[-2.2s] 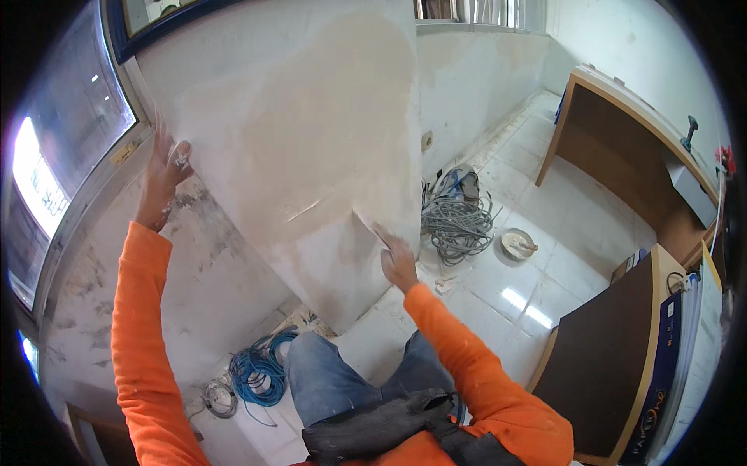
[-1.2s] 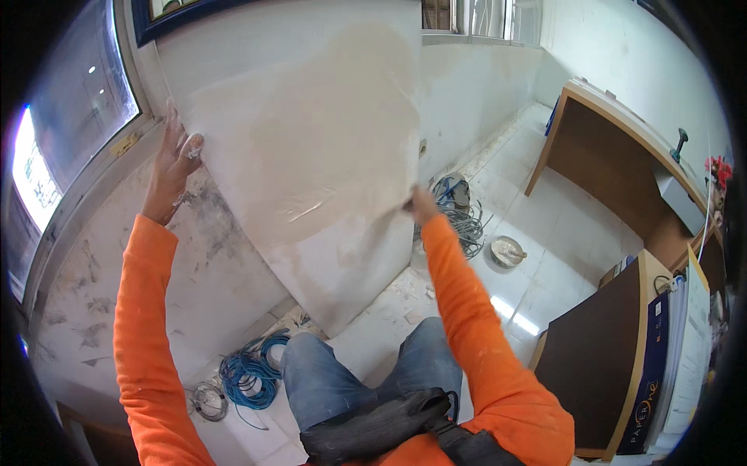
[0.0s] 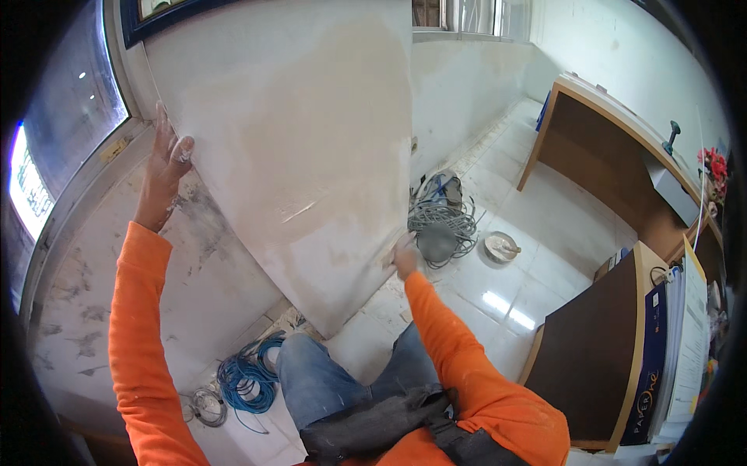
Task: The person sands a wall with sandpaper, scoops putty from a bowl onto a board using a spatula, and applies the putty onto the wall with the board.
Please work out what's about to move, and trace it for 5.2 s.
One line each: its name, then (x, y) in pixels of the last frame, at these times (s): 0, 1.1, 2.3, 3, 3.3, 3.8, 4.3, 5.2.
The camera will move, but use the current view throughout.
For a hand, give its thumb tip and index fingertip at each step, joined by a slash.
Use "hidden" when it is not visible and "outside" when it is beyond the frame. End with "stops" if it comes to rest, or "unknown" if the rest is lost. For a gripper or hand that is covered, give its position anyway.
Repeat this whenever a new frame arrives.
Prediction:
flat putty board: (399, 249) (357, 157) (395, 59) (389, 57) (357, 124) (367, 43) (397, 241) (407, 188)
left hand: (188, 138)/(164, 110) (167, 151)/(147, 126) (164, 150)/(146, 132) (164, 151)/(143, 131) (171, 152)/(150, 131) (169, 149)/(148, 127) (161, 150)/(145, 135) (141, 157)/(132, 142)
right hand: (392, 243)/(397, 234) (353, 178)/(355, 149) (405, 82)/(403, 57) (407, 82)/(398, 53) (367, 146)/(361, 120) (382, 72)/(372, 47) (398, 241)/(394, 230) (414, 192)/(410, 192)

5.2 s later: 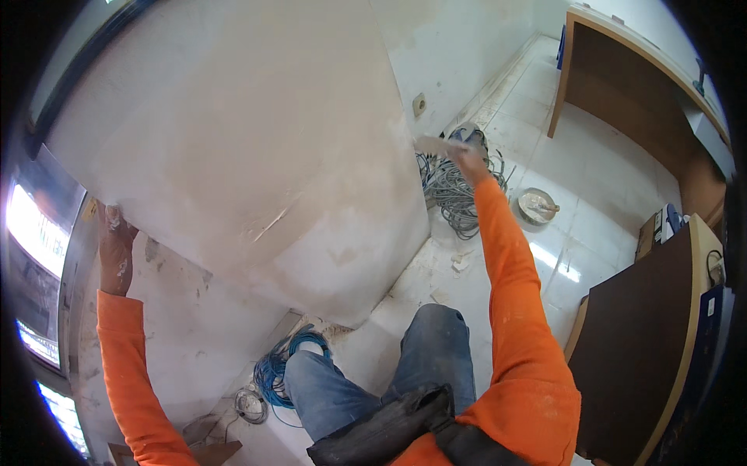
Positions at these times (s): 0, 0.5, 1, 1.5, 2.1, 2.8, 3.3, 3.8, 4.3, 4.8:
flat putty board: (440, 146) (430, 135) (405, 238) (347, 140) (350, 168) (436, 166) (423, 125) (403, 37) (413, 190) (422, 21)
left hand: (109, 202)/(109, 180) (109, 197)/(107, 175) (112, 195)/(109, 175) (116, 195)/(113, 174) (116, 191)/(115, 169) (115, 189)/(114, 168) (117, 189)/(116, 163) (115, 187)/(116, 163) (118, 190)/(117, 164) (119, 193)/(122, 165)
right hand: (449, 150)/(445, 149) (445, 154)/(448, 135) (400, 226)/(402, 211) (355, 149)/(363, 115) (367, 192)/(364, 157) (422, 185)/(433, 162) (411, 156)/(424, 123) (429, 67)/(414, 39) (427, 211)/(417, 193) (439, 45)/(439, 29)

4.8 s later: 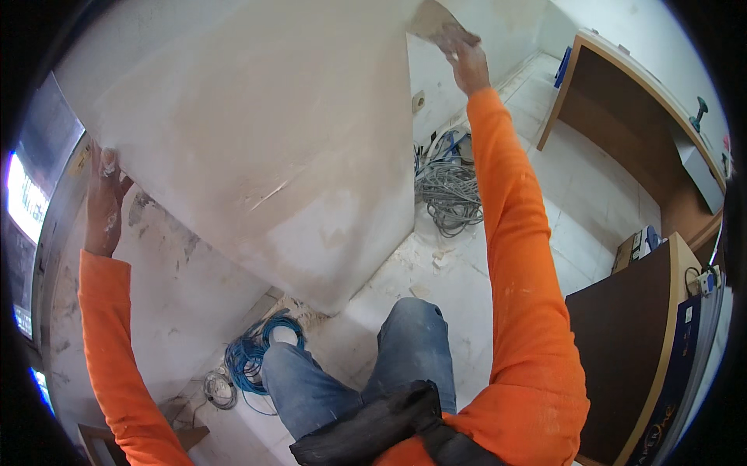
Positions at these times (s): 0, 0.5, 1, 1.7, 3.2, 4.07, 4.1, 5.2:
flat putty board: (433, 23) (449, 171) (414, 147) (398, 100) (392, 60) (360, 179) (396, 165) (399, 221)
left hand: (110, 149)/(114, 123) (105, 144)/(111, 118) (109, 147)/(106, 125) (113, 143)/(105, 124) (114, 137)/(109, 120) (106, 138)/(103, 123) (105, 140)/(104, 125) (109, 148)/(101, 131)
right hand: (445, 48)/(447, 33) (466, 178)/(462, 175) (413, 142)/(411, 139) (385, 111)/(400, 81) (393, 89)/(392, 56) (380, 186)/(371, 162) (395, 171)/(390, 150) (397, 232)/(394, 215)

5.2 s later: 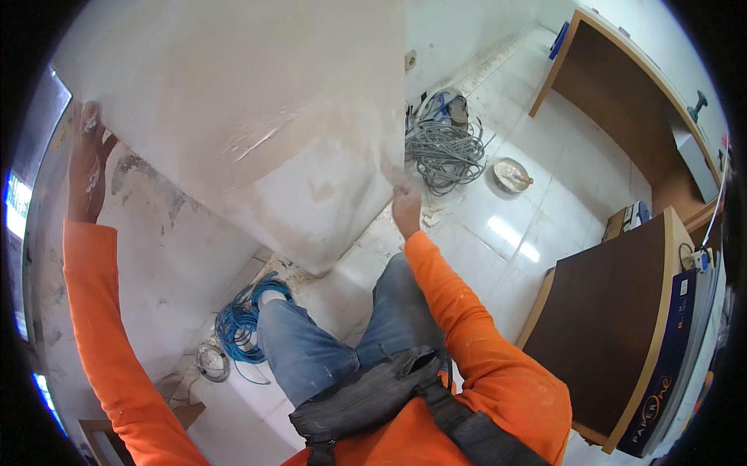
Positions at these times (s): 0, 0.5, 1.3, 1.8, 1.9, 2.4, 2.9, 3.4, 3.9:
flat putty board: (394, 175) (375, 121) (396, 98) (380, 112) (386, 133) (428, 85) (412, 130) (423, 72) (432, 137)
left hand: (96, 106)/(88, 94) (89, 115)/(87, 98) (87, 104)/(95, 94) (83, 119)/(87, 106) (83, 119)/(85, 104) (91, 110)/(91, 96) (87, 114)/(90, 101) unknown
right hand: (392, 186)/(389, 170) (374, 141)/(382, 119) (389, 116)/(402, 92) (379, 130)/(390, 103) (380, 137)/(388, 108) (426, 108)/(438, 82) (420, 141)/(417, 133) (434, 90)/(432, 81) (442, 151)/(444, 137)

